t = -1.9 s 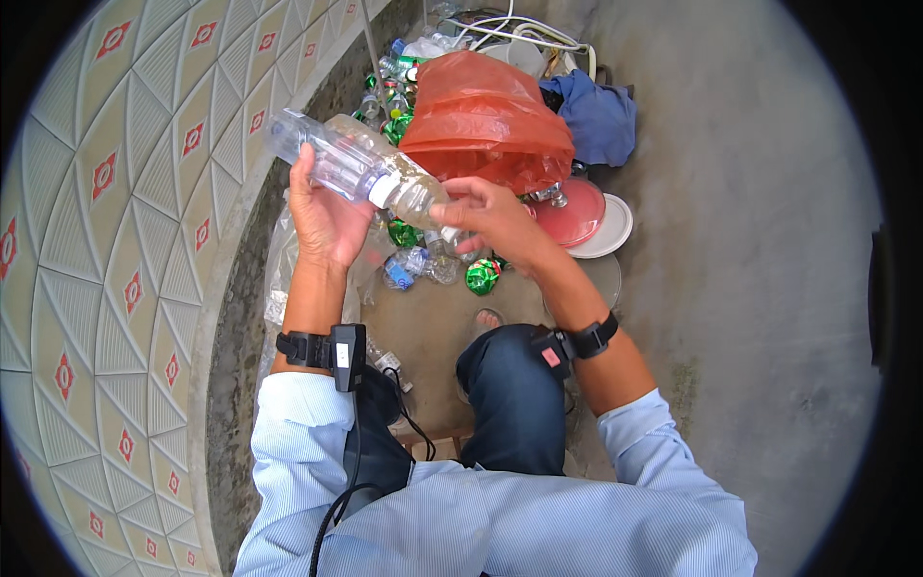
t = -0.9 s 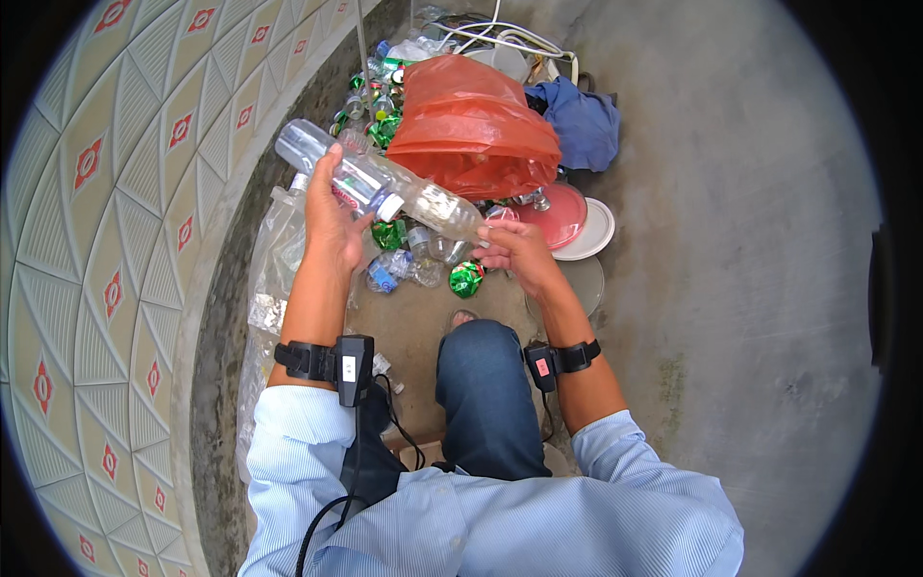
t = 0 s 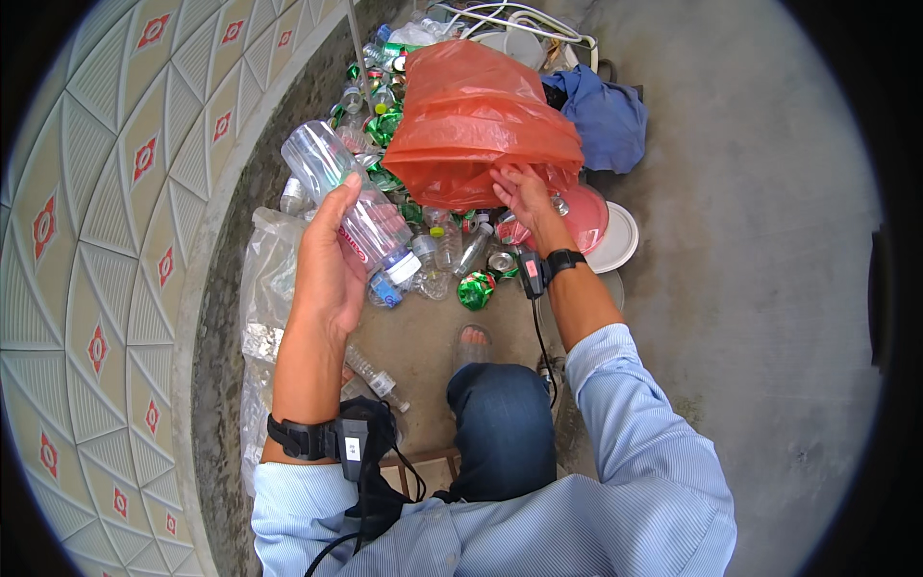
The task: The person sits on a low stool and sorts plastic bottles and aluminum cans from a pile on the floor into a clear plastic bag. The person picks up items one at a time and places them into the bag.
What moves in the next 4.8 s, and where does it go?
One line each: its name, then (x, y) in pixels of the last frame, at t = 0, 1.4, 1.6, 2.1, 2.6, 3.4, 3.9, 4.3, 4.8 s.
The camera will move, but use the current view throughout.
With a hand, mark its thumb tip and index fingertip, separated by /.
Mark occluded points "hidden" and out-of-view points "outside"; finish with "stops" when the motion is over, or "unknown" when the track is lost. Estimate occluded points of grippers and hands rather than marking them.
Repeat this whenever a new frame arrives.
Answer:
bluish clear bottle with white cap: (350, 201) (484, 218) (488, 184) hidden hidden hidden hidden hidden hidden
clear bottle with white label: (372, 376) (372, 376) (372, 376) (372, 376) (372, 376) (369, 381) (388, 326) (427, 257) (429, 210)
left hand: (349, 177)/(367, 187) (321, 197)/(332, 194) (323, 201)/(338, 198) (264, 207)/(285, 197) (227, 206)/(254, 196) (207, 221)/(232, 206) (267, 206)/(284, 203) (361, 228)/(341, 236) (342, 193)/(352, 205)
right hand: (507, 168)/(507, 160) (515, 243)/(511, 256) (507, 200)/(503, 212) (459, 216)/(456, 212) (410, 322)/(398, 300) (368, 393)/(376, 380) (375, 330)/(388, 320) (444, 262)/(440, 252) (514, 207)/(496, 182)

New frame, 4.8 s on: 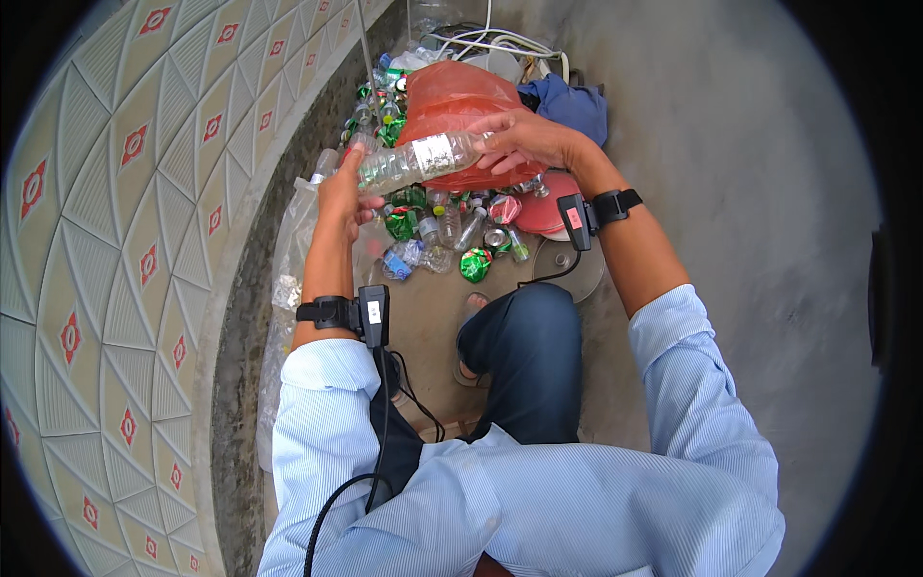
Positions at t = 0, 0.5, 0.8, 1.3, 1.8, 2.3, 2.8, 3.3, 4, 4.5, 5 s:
clear bottle with white label: (421, 159) (458, 183) (497, 165) hidden hidden hidden hidden hidden hidden hidden hidden
large clear plastic bag: (290, 281) (290, 281) (290, 281) (290, 281) (290, 281) (290, 281) (290, 281) (290, 281) (290, 281) (290, 281) (324, 270)
low wooden stool: (450, 430) (450, 430) (450, 430) (450, 430) (450, 430) (450, 430) (458, 409) (431, 426) (441, 404) stops
left hand: (360, 146)/(365, 165) (389, 148)/(371, 174) (416, 142)/(415, 152) (396, 125)/(399, 132) (396, 119)/(399, 127) (375, 118)/(379, 126) (377, 122)/(379, 128) (368, 123)/(371, 131) (306, 133)/(307, 139) (284, 176)/(280, 199) (282, 231)/(278, 235)
right hand: (479, 144)/(468, 138) (519, 187)/(506, 200) (536, 185)/(528, 200) (490, 143)/(484, 144) (504, 199)/(498, 198) (455, 140)/(449, 138) (463, 395)/(470, 395) (438, 458)/(443, 468) (432, 394)/(444, 397) (354, 239)/(370, 198) (317, 284)/(312, 274)

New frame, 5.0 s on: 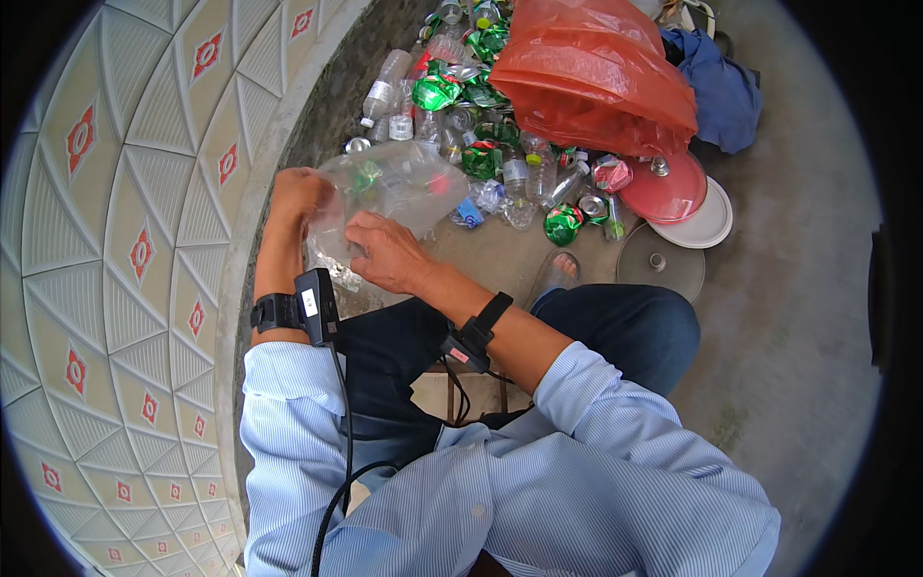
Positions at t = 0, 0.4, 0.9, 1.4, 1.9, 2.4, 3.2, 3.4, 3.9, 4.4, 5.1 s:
large clear plastic bag: (375, 213) (356, 211) (352, 215) (310, 219) (365, 212) (374, 222) (350, 270) (357, 279) (340, 247) (323, 272) (313, 300)
crushed green can: (483, 160) (483, 160) (483, 160) (483, 160) (478, 150) (475, 112) (378, 277) (371, 238) (350, 239) hidden hidden
left hand: (320, 173)/(318, 172) (270, 151)/(275, 158) (274, 153)/(272, 179) (194, 193)/(189, 215) (316, 167)/(290, 199) (311, 161)/(286, 177) (310, 182)/(294, 175) (327, 208)/(317, 233) (263, 169)/(286, 186) (233, 162)/(249, 167) (267, 188)/(242, 191)
right hand: (359, 256)/(354, 239) (354, 214)/(366, 187) (387, 161)/(382, 178) (484, 172)/(502, 167) (475, 177)/(488, 178) (473, 133)/(483, 139) (396, 270)/(407, 265) (407, 212)/(417, 210) (383, 216)/(384, 208) (392, 264)/(381, 234) (271, 228)/(275, 222)

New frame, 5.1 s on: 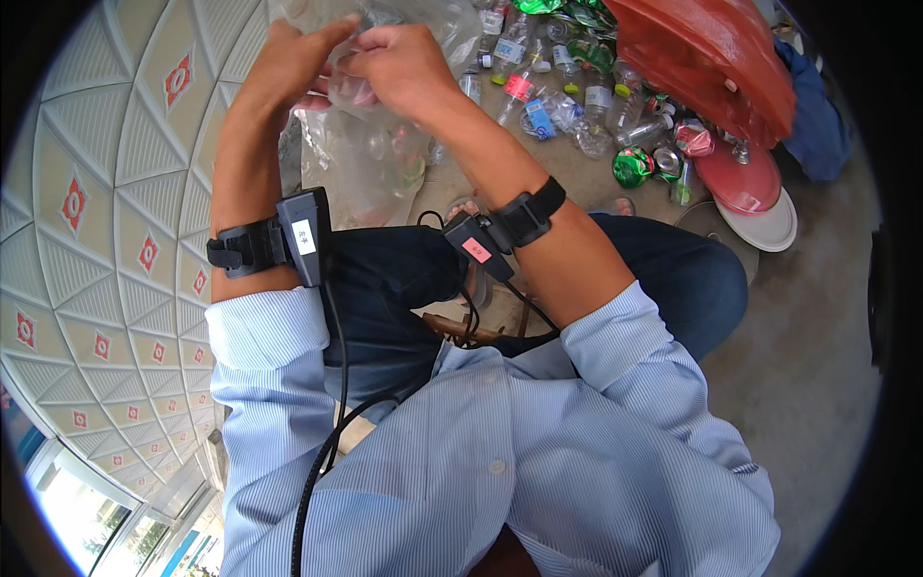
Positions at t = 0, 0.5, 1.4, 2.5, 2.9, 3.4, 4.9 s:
large clear plastic bag: (375, 123) (355, 100) (352, 92) (364, 111) (323, 160) (362, 130) (423, 106)
left hand: (348, 16)/(315, 27) (251, 56)/(233, 37) (243, 63)/(227, 45) (352, 205)/(328, 178) (234, 225)/(232, 212) (314, 78)/(280, 89) (373, 69)/(388, 91)
right hand: (340, 62)/(344, 61) (432, 166)/(435, 172) (453, 82)/(470, 73) (439, 86)/(442, 79) (473, 92)/(474, 97) (438, 93)/(438, 98) (620, 165)/(624, 180)

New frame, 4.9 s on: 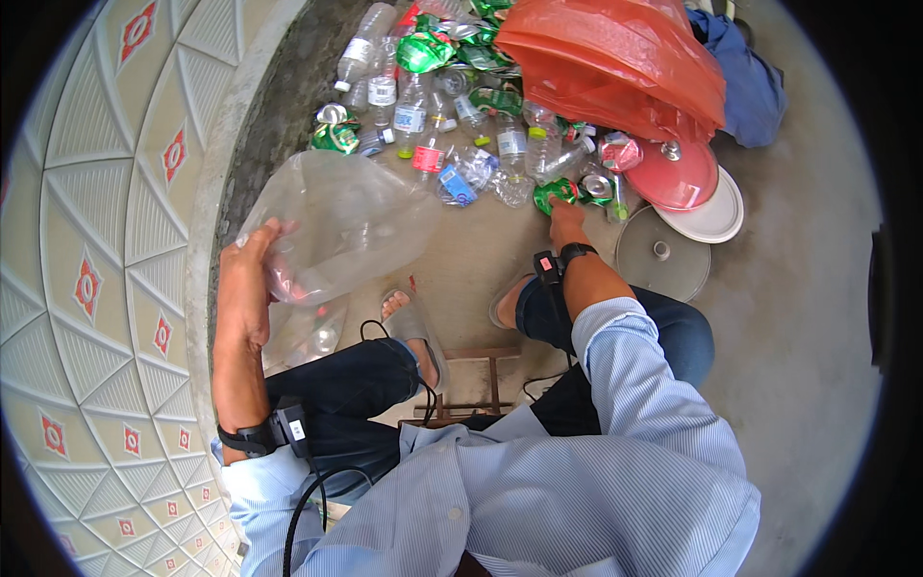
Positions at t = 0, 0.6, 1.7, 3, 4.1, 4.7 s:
large clear plastic bag: (335, 242) (331, 264) (302, 289) (283, 274) (291, 265) (294, 269)
crushed green can: (555, 196) (489, 161) (322, 282) hidden hidden hidden
clear bottle with red label: (427, 162) (427, 162) (427, 162) (427, 162) (427, 162) (448, 160)
left hand: (270, 220)/(294, 230) (282, 212)/(288, 232) (266, 260)/(267, 240) (200, 286)/(194, 283) (224, 285)/(215, 286) (221, 271)/(211, 270)
right hand: (547, 194)/(555, 206) (480, 152)/(486, 154) (357, 264)/(344, 239) (442, 158)/(443, 160) (420, 158)/(458, 139) (494, 150)/(518, 165)

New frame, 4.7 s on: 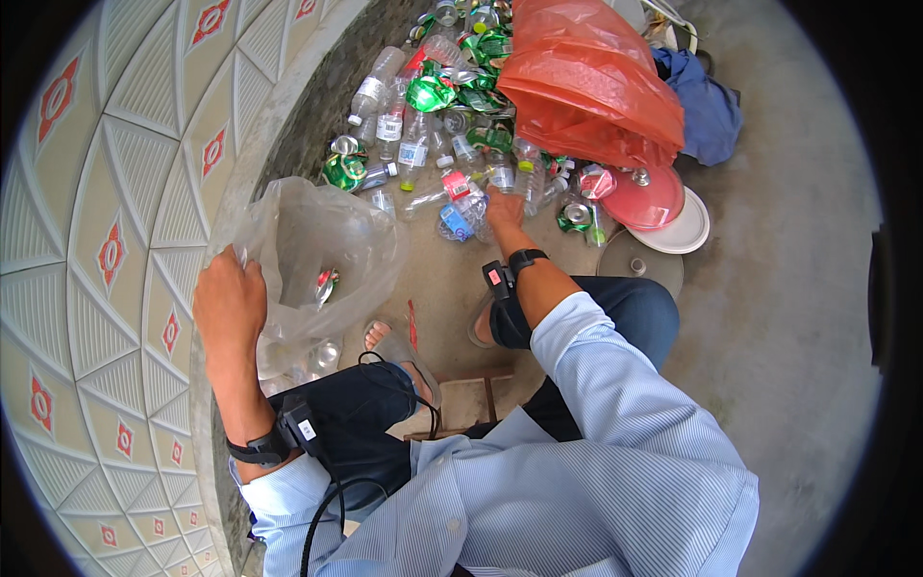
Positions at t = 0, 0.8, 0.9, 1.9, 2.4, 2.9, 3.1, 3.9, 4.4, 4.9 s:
large clear plastic bag: (317, 271) (318, 263) (320, 265) (338, 264) (340, 263) (333, 261) (326, 266) (335, 263) (335, 266) (328, 289)
clear bottle with red label: (448, 189) (443, 193) (445, 188) (633, 133) hidden hidden hidden hidden hidden hidden
flattened green can: (490, 140) (490, 140) (490, 140) (490, 140) (490, 140) (490, 140) (490, 140) (482, 137) (459, 160) (377, 235)
left hand: (248, 265)/(236, 266) (255, 260)/(242, 258) (255, 254)/(242, 253) (274, 227)/(265, 227) (276, 237)/(264, 235) (269, 243)/(257, 242) (254, 247)/(242, 248) (284, 260)/(270, 269) (277, 257)/(263, 269) (274, 275)/(268, 283)
right hand: (485, 185)/(505, 199) (468, 169)/(476, 172) (470, 167)/(478, 171) (641, 140)/(627, 139) (636, 115)/(625, 115) (611, 106)/(610, 101) (580, 119)/(575, 117) (496, 156)/(492, 147) (470, 156)/(475, 149) (398, 215)/(401, 206)

